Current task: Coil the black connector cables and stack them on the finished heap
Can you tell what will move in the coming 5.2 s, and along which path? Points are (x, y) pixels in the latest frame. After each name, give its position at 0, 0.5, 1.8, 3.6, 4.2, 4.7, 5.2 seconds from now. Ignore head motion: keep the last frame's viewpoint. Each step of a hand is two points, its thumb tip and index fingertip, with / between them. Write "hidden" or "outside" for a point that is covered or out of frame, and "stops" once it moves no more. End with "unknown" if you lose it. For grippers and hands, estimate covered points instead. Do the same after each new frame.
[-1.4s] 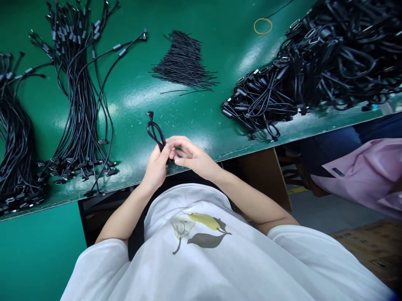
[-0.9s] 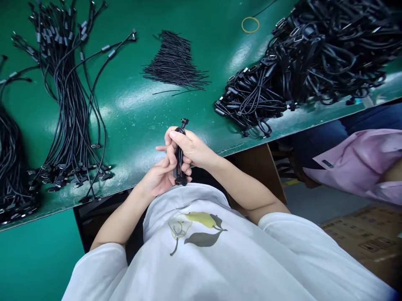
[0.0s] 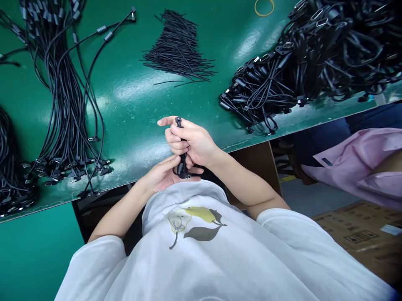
black connector cable: (182, 151) (179, 150) (169, 144) (168, 169) (173, 158) (169, 147) (164, 145)
left hand: (181, 155)/(189, 163) (179, 154)/(183, 164) (172, 148)/(174, 155) (176, 162)/(175, 161) (173, 154)/(176, 153) (168, 156)/(175, 157) (176, 177)/(181, 179)
right hand: (169, 125)/(162, 124) (168, 127)/(167, 124) (178, 91)/(176, 98) unknown

